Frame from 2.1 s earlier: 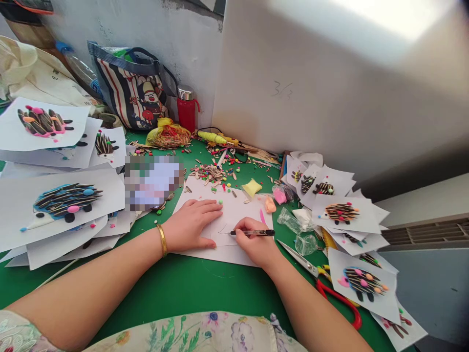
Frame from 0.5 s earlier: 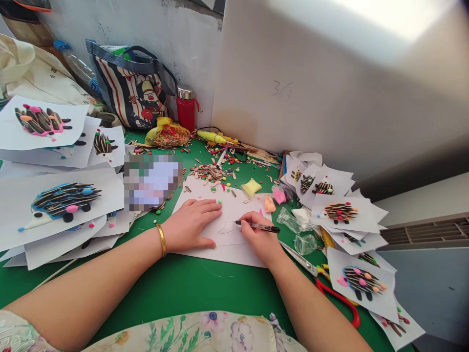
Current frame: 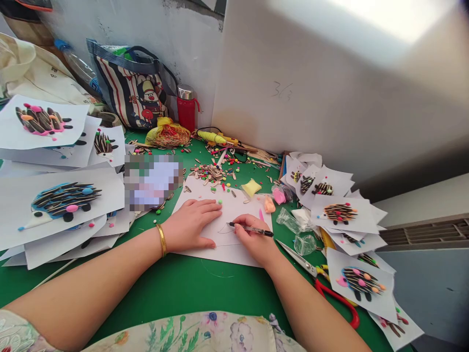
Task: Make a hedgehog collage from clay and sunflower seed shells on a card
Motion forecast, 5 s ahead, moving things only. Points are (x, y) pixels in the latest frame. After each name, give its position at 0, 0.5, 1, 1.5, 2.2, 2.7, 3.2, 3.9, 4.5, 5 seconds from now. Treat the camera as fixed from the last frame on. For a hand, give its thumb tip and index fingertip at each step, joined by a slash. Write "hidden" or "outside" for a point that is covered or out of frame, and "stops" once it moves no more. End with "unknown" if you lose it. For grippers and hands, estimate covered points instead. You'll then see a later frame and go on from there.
black pen: (251, 229) (255, 222) (270, 221) (265, 226) (255, 227) (260, 226) (257, 228) (277, 218) (274, 221) (273, 219)
right hand: (236, 226)/(232, 225) (242, 218)/(238, 214) (259, 219)/(257, 222) (250, 223)/(246, 226) (241, 225)/(237, 224) (245, 225)/(241, 228) (241, 227)/(238, 230) (263, 217)/(261, 222) (260, 221)/(256, 225) (260, 221)/(257, 224)

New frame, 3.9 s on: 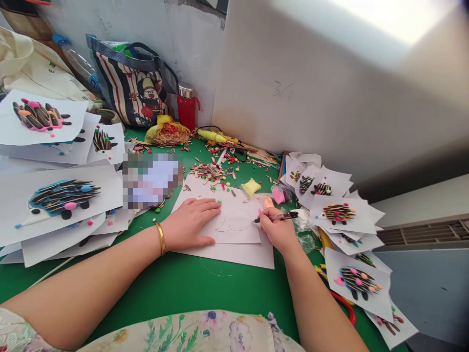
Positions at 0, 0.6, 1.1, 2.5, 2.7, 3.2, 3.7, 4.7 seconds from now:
black pen: (276, 217) (273, 220) (272, 219) (255, 229) (250, 230) (248, 230) (253, 227) (260, 226)
right hand: (262, 216)/(260, 221) (259, 221)/(255, 224) (259, 220)/(256, 223) (239, 226)/(235, 221) (235, 227)/(230, 223) (234, 227)/(229, 223) (238, 224)/(233, 220) (243, 226)/(241, 229)

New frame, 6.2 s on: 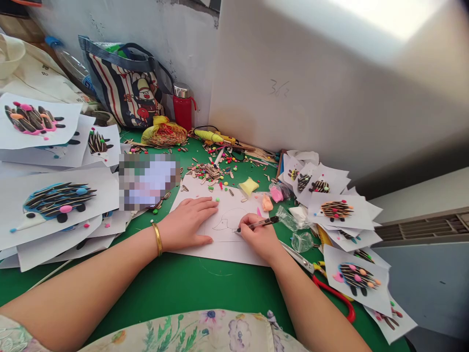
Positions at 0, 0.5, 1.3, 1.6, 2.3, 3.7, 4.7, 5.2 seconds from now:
black pen: (258, 225) (258, 225) (265, 221) (264, 221) (265, 220) (247, 226) (247, 225) (249, 223)
right hand: (242, 227)/(240, 230) (243, 227)/(240, 230) (249, 222)/(246, 225) (249, 222)/(245, 225) (250, 222)/(246, 226) (235, 224)/(228, 218) (236, 222)/(229, 216) (238, 220)/(231, 214)

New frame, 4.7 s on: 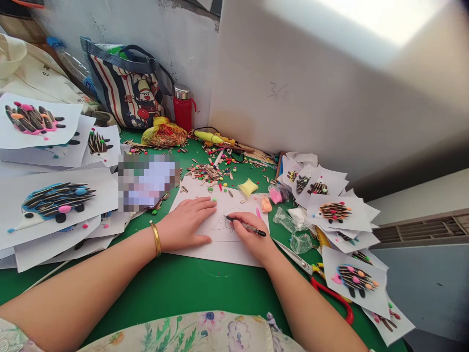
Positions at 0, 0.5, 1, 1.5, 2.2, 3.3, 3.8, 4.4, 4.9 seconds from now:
black pen: (246, 226) (248, 224) (248, 226) (250, 224) (249, 224) (253, 222) stops
right hand: (235, 223)/(228, 217) (236, 221)/(230, 215) (237, 223)/(230, 219) (239, 220)/(232, 215) (238, 220)/(232, 215) (242, 219)/(235, 215) (243, 217)/(237, 212) stops

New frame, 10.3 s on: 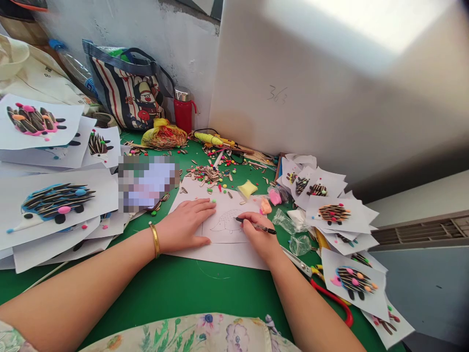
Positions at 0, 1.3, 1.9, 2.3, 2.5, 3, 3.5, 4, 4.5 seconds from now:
right hand: (245, 222)/(239, 218) (250, 218)/(244, 214) (251, 217)/(245, 212) (254, 217)/(247, 213) (246, 220)/(241, 217) (239, 226)/(233, 224) (237, 228)/(231, 227) (242, 225)/(235, 225) (241, 225)/(235, 224)

